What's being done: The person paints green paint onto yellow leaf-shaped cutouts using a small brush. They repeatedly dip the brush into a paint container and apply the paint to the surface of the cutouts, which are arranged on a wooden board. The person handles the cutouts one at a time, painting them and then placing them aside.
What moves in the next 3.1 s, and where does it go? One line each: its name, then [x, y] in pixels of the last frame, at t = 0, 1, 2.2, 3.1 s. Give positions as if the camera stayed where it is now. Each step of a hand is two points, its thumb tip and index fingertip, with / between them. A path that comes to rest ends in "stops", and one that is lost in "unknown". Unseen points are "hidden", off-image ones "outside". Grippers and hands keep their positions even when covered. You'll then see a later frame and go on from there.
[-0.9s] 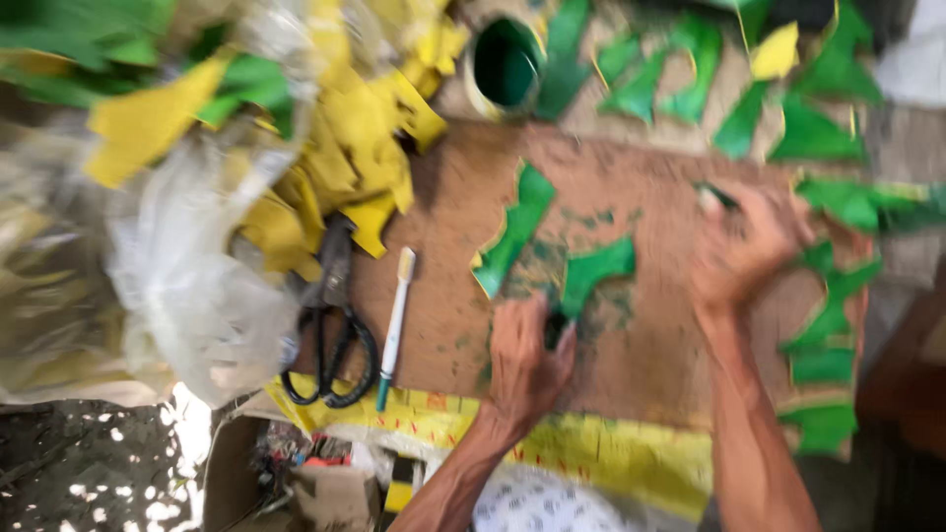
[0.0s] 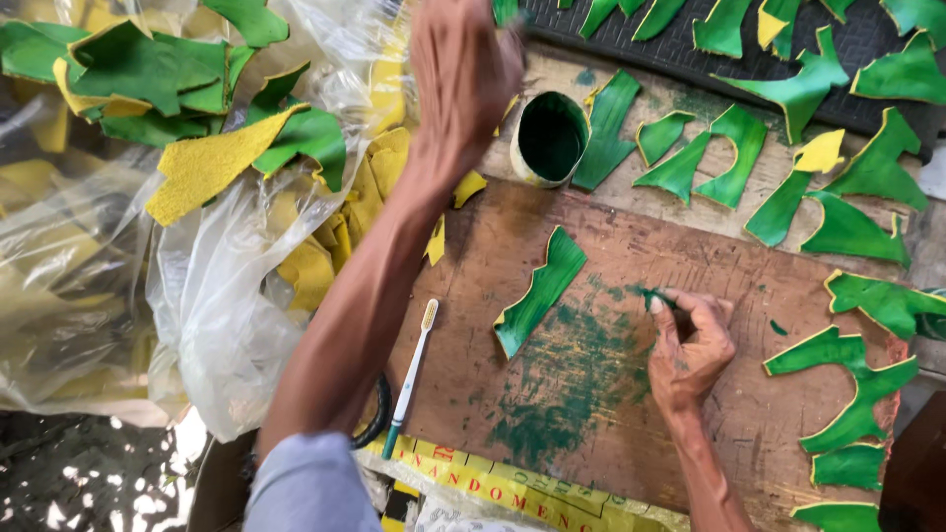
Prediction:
long green scalloped cutout: [541, 290] [546, 316] [541, 321] [547, 308]
small green-stained brush: [659, 300] hidden [659, 240] [555, 333]
left hand: [523, 71]/[501, 32] [523, 387]/[486, 344] [533, 399]/[491, 345] [540, 251]/[530, 253]
right hand: [656, 299]/[665, 293] [556, 321]/[559, 322] [655, 242]/[658, 244] [538, 335]/[543, 326]

